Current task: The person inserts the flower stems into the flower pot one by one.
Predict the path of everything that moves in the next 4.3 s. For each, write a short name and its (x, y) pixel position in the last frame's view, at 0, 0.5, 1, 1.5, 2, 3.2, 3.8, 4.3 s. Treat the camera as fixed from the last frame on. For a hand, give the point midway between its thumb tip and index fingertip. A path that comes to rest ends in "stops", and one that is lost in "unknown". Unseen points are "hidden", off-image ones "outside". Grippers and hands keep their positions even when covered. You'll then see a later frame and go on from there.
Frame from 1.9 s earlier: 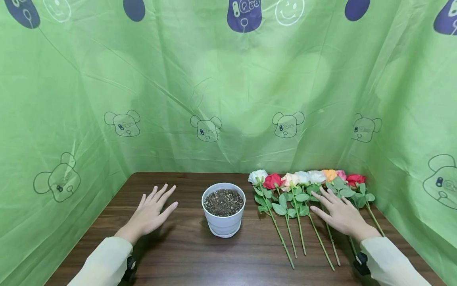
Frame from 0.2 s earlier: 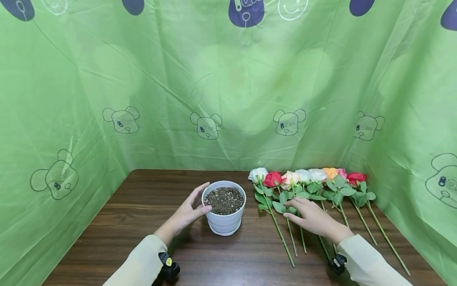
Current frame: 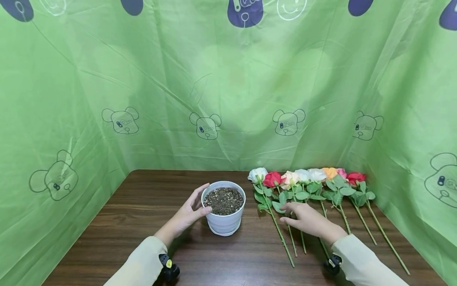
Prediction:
white rose with green stem: (266, 201) (266, 201) (266, 200) (264, 187) (258, 156) (227, 131) (219, 134) (217, 136)
right hand: (280, 216) (271, 221) (273, 223) (271, 211) (262, 188) (221, 162) (213, 167) (213, 171)

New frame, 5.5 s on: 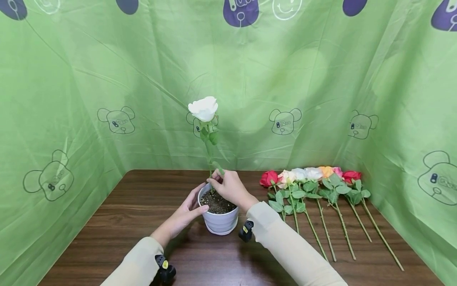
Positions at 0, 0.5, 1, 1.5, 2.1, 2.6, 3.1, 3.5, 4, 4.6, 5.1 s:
red rose with green stem: (279, 200) (279, 200) (279, 200) (279, 200) (279, 200) (279, 200) (279, 200) (279, 200) (277, 201) (276, 201) (272, 188)
right hand: (209, 182) (209, 182) (207, 181) (211, 180) (237, 182) (259, 194) (275, 205) (283, 213) (282, 218) (282, 216) (278, 204)

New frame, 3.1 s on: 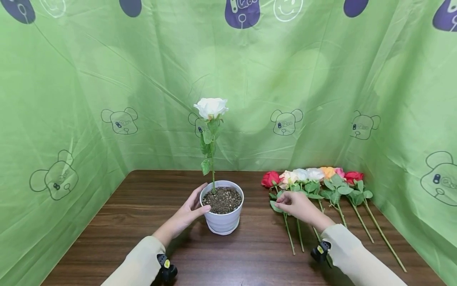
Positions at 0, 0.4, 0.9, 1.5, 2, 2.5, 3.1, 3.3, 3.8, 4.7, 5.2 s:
red rose with green stem: (278, 195) (278, 195) (279, 202) (277, 204) (272, 191) (267, 166) (263, 142) (258, 137) (240, 143) (224, 151) (228, 154)
right hand: (277, 206) (284, 213) (284, 218) (283, 216) (279, 205) (273, 185) (259, 161) (252, 158) (236, 159) (223, 164) (224, 169)

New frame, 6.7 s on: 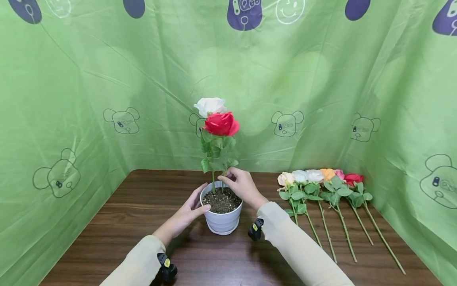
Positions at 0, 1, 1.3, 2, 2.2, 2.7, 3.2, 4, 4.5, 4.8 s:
right hand: (220, 179) (220, 184) (220, 184) (220, 186) (220, 187) (218, 185) (219, 183) (235, 182) (255, 190) (267, 198)

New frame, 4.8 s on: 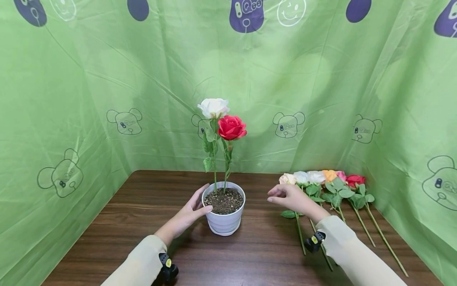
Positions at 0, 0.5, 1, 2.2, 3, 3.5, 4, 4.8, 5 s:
peach rose with green stem: (296, 214) (296, 214) (296, 214) (291, 197) (288, 173) (279, 156) (265, 145) (248, 146) (245, 148)
right hand: (268, 199) (287, 209) (294, 215) (295, 210) (289, 188) (278, 170) (263, 159) (242, 159) (241, 162)

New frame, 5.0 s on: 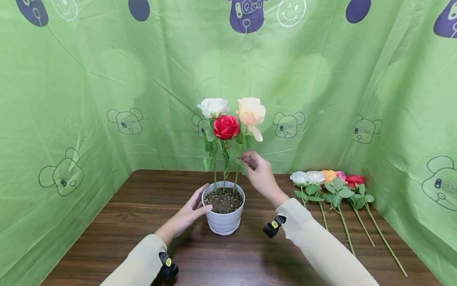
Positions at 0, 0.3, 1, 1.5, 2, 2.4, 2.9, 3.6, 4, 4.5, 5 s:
peach rose with green stem: (243, 147) (237, 152) (234, 159) (232, 159) (235, 159) (232, 160) (230, 161) (237, 160) stops
right hand: (240, 161) (236, 166) (233, 173) (231, 175) (233, 175) (230, 179) (231, 180) (236, 177) (236, 177) (239, 178) (252, 186)

